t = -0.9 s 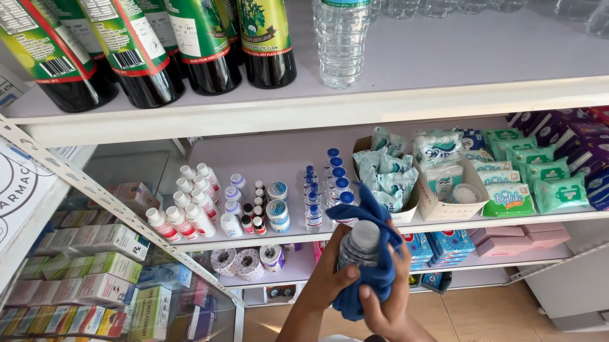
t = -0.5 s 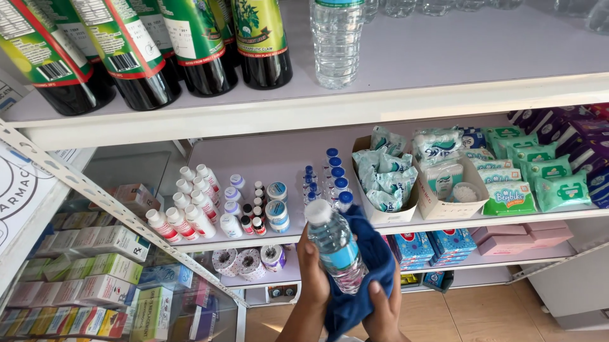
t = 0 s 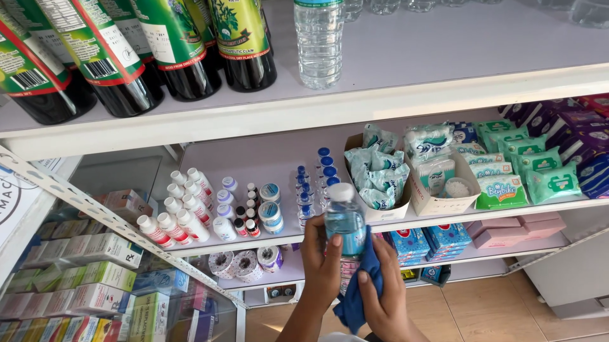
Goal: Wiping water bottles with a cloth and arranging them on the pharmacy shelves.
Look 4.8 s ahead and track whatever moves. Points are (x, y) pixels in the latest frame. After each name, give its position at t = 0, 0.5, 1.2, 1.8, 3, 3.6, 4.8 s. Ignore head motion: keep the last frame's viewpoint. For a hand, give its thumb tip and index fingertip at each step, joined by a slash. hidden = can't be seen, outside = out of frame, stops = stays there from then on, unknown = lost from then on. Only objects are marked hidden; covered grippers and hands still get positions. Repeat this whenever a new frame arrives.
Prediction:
clear water bottle with blue label: (345, 237) (356, 276) (339, 251) (308, 263) outside outside outside
blue cloth: (362, 285) (382, 203) (356, 218) (342, 251) outside outside (606, 90)
left hand: (338, 236)/(335, 218) (351, 270)/(364, 235) (356, 264)/(342, 231) (305, 288)/(293, 232) outside outside (553, 113)/(555, 35)
right hand: (367, 269)/(375, 237) (397, 212)/(401, 186) (378, 224)/(372, 214) (353, 256)/(349, 234) outside outside outside

